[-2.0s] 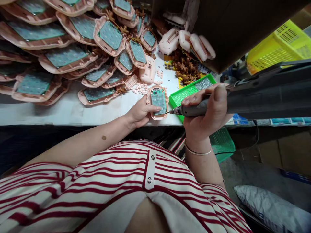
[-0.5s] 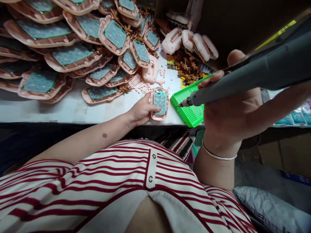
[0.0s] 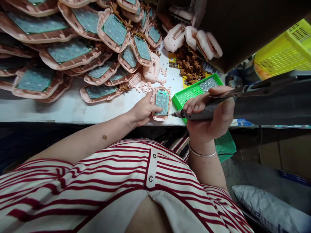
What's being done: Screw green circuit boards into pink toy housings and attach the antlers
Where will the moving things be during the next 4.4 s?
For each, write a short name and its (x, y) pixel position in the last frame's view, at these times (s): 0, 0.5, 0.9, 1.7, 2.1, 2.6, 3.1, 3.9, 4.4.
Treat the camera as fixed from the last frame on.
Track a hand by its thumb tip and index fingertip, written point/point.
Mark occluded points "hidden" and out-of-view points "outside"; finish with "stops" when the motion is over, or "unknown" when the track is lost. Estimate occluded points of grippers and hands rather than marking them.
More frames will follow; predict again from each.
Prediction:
grey electric screwdriver: (253, 105) (250, 104) (250, 103) (250, 99) (254, 94) (280, 132) outside (275, 102) (275, 102)
pink toy housing with circuit board: (161, 104) (161, 103) (161, 103) (161, 104) (162, 104) (161, 104) (152, 96) (157, 103) (148, 106)
left hand: (165, 111)/(166, 93) (165, 111)/(167, 93) (165, 111)/(167, 93) (165, 111)/(168, 93) (166, 111)/(168, 94) (167, 103)/(169, 95) (158, 90)/(158, 86) (161, 105)/(165, 95) (156, 103)/(158, 94)
right hand: (227, 97)/(211, 93) (218, 97)/(204, 92) (219, 95)/(207, 93) (209, 93)/(197, 91) (201, 94)/(188, 92) (283, 131)/(257, 116) (239, 93)/(233, 85) (173, 100)/(171, 103) (161, 93)/(160, 90)

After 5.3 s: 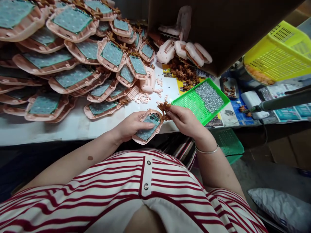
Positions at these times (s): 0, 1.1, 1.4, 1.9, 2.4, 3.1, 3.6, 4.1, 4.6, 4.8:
pink toy housing with circuit board: (148, 127) (146, 129) (146, 130) (146, 129) (145, 130) (143, 129) (144, 127) (135, 64) (134, 54) (134, 54)
brown toy antlers: (164, 109) (159, 114) (158, 115) (157, 111) (157, 110) (154, 112) (156, 110) hidden hidden hidden
left hand: (157, 125)/(159, 121) (155, 132)/(156, 127) (156, 131)/(156, 126) (154, 129)/(156, 126) (154, 130)/(154, 126) (151, 130)/(154, 126) (153, 125)/(157, 121) (143, 53)/(137, 49) (171, 80)/(169, 71) (171, 109)/(172, 108)
right hand: (165, 113)/(160, 114) (156, 115)/(159, 111) (154, 114)/(160, 111) (157, 109)/(157, 110) (150, 112)/(156, 111) (160, 108)/(158, 112) (163, 114)/(168, 107) (182, 119)/(180, 120) (179, 81)/(177, 86) (191, 24)/(188, 24)

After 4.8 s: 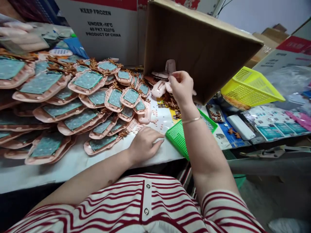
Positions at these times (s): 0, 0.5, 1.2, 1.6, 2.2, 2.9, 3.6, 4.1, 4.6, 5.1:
pink toy housing: (188, 86) (191, 82) (182, 70) (141, 138) (114, 144) (120, 147) (136, 153) (139, 159) (138, 162) (132, 148)
green circuit board with brown back: hidden hidden hidden (148, 155) (138, 158) (144, 153) (149, 177) (153, 177) (152, 174) (151, 171)
left hand: (163, 139)/(165, 138) (165, 139)/(167, 139) (150, 114)/(151, 114) (138, 130)/(155, 133) (88, 153)/(128, 130) (106, 156)/(132, 138) (130, 151)/(146, 145) (137, 158)/(151, 140) (147, 152)/(148, 145) (140, 138)/(137, 133)
right hand: (172, 76)/(170, 75) (196, 80)/(196, 83) (195, 67)/(191, 66) (150, 128)/(145, 127) (146, 143)/(130, 149) (150, 147)/(150, 139) (152, 150)/(148, 144) (153, 150)/(153, 143) (148, 155)/(145, 147) (155, 171)/(149, 164)

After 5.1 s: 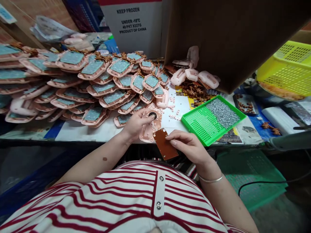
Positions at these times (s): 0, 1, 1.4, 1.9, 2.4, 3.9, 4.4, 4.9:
pink toy housing: (150, 126) (159, 140) (158, 142) (159, 141) (161, 139) (158, 140) (156, 137) (156, 133)
green circuit board with brown back: (165, 144) (177, 116) (178, 118) (178, 116) (182, 114) (175, 121) (161, 125) (156, 131)
left hand: (158, 115)/(156, 113) (173, 136)/(169, 131) (170, 134)/(170, 132) (168, 127)/(170, 129) (173, 127)/(171, 133) (163, 136)/(168, 133) (161, 130)/(160, 129) (161, 125)/(162, 123)
right hand: (169, 144)/(164, 138) (174, 115)/(179, 124) (176, 116)/(180, 124) (176, 116)/(179, 123) (179, 113)/(183, 118) (177, 120)/(179, 117) (164, 130)/(161, 127) (157, 140)/(154, 138)

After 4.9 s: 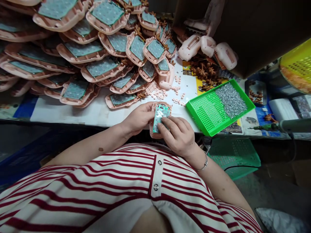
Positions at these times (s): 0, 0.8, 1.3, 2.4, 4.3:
pink toy housing: (160, 120) (157, 120) (155, 120) (157, 120) (182, 125)
green circuit board with brown back: (161, 118) (159, 122) (156, 122) (157, 122) (182, 126)
left hand: (167, 112)/(168, 108) (160, 117)/(166, 107) (161, 116)/(165, 110) (164, 120)/(167, 108) (189, 130)/(193, 119)
right hand: (161, 129)/(158, 125) (160, 131)/(156, 129) (152, 136)/(153, 128) (150, 132)/(159, 109) unknown

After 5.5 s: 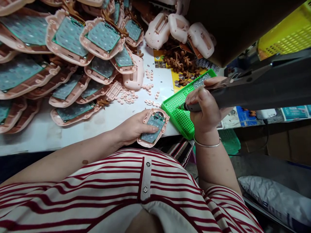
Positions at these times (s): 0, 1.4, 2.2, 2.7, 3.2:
grey electric screwdriver: (258, 89) hidden hidden (267, 109) (269, 94)

